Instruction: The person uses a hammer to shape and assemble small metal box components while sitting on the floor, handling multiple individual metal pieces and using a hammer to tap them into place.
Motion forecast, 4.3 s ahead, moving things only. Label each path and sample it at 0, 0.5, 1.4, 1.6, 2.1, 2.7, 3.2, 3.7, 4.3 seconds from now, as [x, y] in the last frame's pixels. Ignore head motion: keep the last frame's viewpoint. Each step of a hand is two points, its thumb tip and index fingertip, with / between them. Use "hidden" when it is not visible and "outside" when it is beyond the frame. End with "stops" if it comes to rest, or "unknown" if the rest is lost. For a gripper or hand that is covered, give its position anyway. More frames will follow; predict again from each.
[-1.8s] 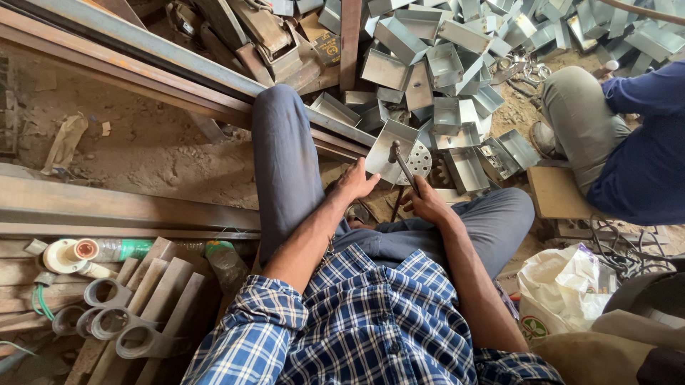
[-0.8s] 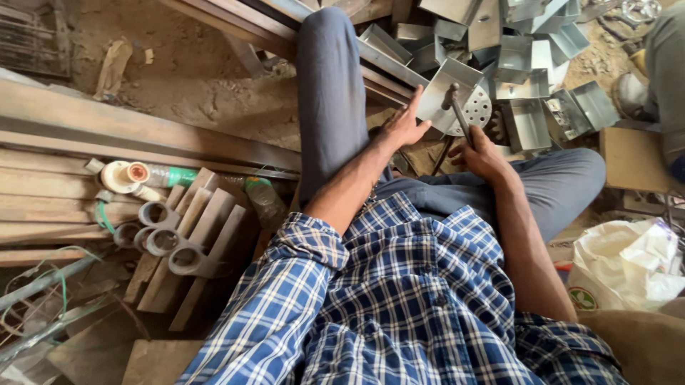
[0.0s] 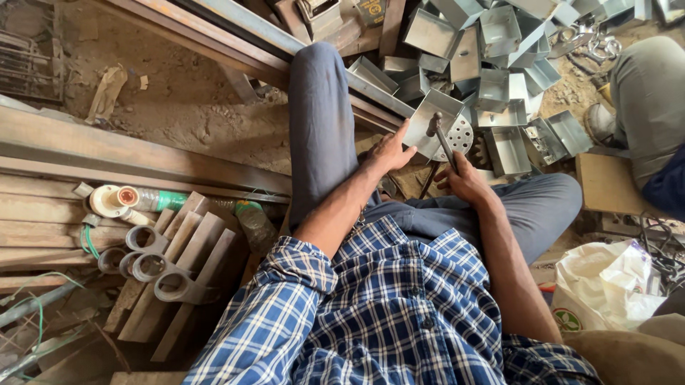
small hammer: [443, 140] [444, 142] [444, 142] [444, 141] [445, 141] [442, 143] [442, 144] [442, 144] [471, 128]
left hand: [416, 149]/[406, 116] [416, 150]/[405, 117] [417, 150]/[399, 113] [417, 150]/[388, 117] [416, 150]/[389, 137] [417, 152]/[393, 124] [416, 152]/[401, 135] [415, 152]/[400, 135] [420, 147]/[406, 117]
right hand: [446, 167]/[445, 159] [445, 168]/[445, 160] [447, 167]/[446, 160] [447, 166]/[447, 162] [446, 167]/[446, 161] [445, 168]/[445, 163] [445, 168]/[445, 164] [444, 168]/[444, 166] [459, 155]/[461, 144]

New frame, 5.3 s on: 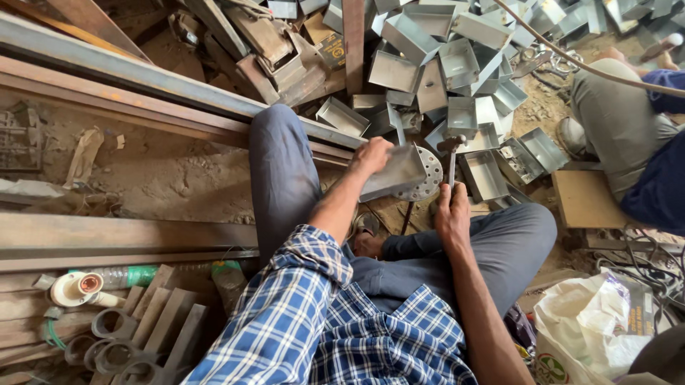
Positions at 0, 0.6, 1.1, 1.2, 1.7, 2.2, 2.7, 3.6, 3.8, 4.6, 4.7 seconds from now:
small hammer: [452, 166] [451, 117] [437, 133] [452, 124] [477, 90] [466, 90] [431, 118] [447, 129] [461, 143] [453, 123] [476, 111]
open rectangular sheet-metal box: [392, 172] [382, 163] [394, 143] [404, 133] [400, 130] [403, 130] [403, 131] [406, 126] [414, 121] [395, 148] [393, 145]
left hand: [387, 161]/[394, 155] [370, 148]/[368, 135] [382, 127]/[384, 123] [386, 123]/[388, 112] [381, 124]/[381, 118] [382, 127]/[383, 122] [382, 129]/[381, 122] [384, 123]/[385, 115] [394, 128]/[395, 105] [398, 141]/[400, 138] [397, 140]/[400, 135]
right hand: [447, 185]/[443, 188] [448, 146]/[450, 151] [442, 158]/[446, 167] [449, 149]/[448, 162] [465, 114]/[461, 126] [457, 115]/[458, 118] [434, 136]/[439, 135] [430, 148]/[430, 150] [452, 161]/[453, 155] [452, 146]/[451, 151] [462, 135]/[462, 141]

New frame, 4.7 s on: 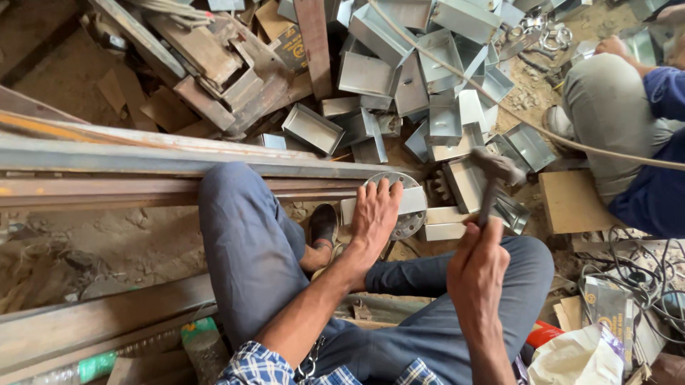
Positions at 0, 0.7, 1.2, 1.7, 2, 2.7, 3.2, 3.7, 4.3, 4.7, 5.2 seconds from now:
small hammer: [490, 194] [444, 197] [446, 197] [448, 200] [439, 201] [430, 213] stops
open rectangular sheet-metal box: [385, 204] [387, 206] [391, 204] [402, 218] [401, 223] [404, 223] [404, 221] [405, 222] [398, 224] [394, 230] [394, 230]
left hand: [390, 198]/[393, 191] [392, 197]/[391, 194] [392, 204]/[391, 192] [414, 205]/[381, 187] [415, 209]/[353, 183] [412, 208]/[355, 200] [410, 207]/[357, 201] [411, 208]/[360, 202] [409, 207]/[353, 197] [363, 169]/[330, 141] [331, 298]/[220, 178]
right hand: [474, 224]/[473, 229] [440, 230]/[442, 221] [439, 226]/[440, 223] [443, 223]/[435, 220] [435, 220]/[429, 218] [418, 233]/[441, 210] stops

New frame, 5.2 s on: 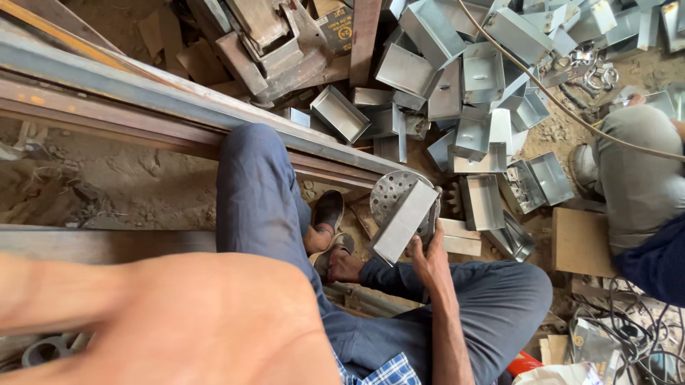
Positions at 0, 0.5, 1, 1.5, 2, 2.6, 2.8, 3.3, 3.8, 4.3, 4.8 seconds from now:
small hammer: [433, 215] [415, 211] [429, 213] [428, 220] stops
left hand: [363, 255]/[291, 120] [387, 271]/[319, 142] [391, 245]/[331, 138] [409, 202]/[363, 174] [411, 208]/[365, 187] stops
right hand: [416, 236]/[440, 218] [404, 236]/[426, 220] [413, 235]/[434, 216] [415, 238]/[431, 217] [418, 242]/[433, 222] stops

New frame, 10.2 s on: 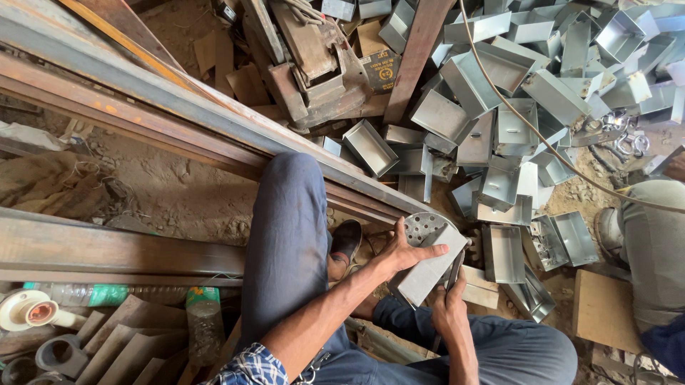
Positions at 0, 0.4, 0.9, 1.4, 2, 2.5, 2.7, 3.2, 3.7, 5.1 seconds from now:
small hammer: [456, 266] [456, 267] [456, 268] [513, 262] [520, 276] [540, 293] [519, 291] [487, 271] [471, 262] [487, 257]
open rectangular sheet-metal box: [430, 264] [430, 265] [430, 264] [431, 265] [435, 262] [431, 264] [434, 265] [430, 259] [428, 256] [418, 239]
left hand: [442, 251]/[394, 222] [441, 252]/[395, 221] [441, 251]/[394, 221] [445, 253]/[398, 215] [450, 250]/[407, 213] [447, 253]/[400, 217] [444, 274]/[388, 233] [440, 271]/[381, 232] [441, 264]/[381, 230] [430, 256]/[385, 225]
right hand: [442, 288]/[463, 266] [443, 287]/[461, 265] [442, 286]/[461, 267] [492, 286]/[501, 274] [494, 300]/[494, 290] [518, 314]/[510, 314] [503, 312]/[495, 309] [467, 293]/[476, 284] [464, 290]/[472, 279] [478, 276]/[467, 275]

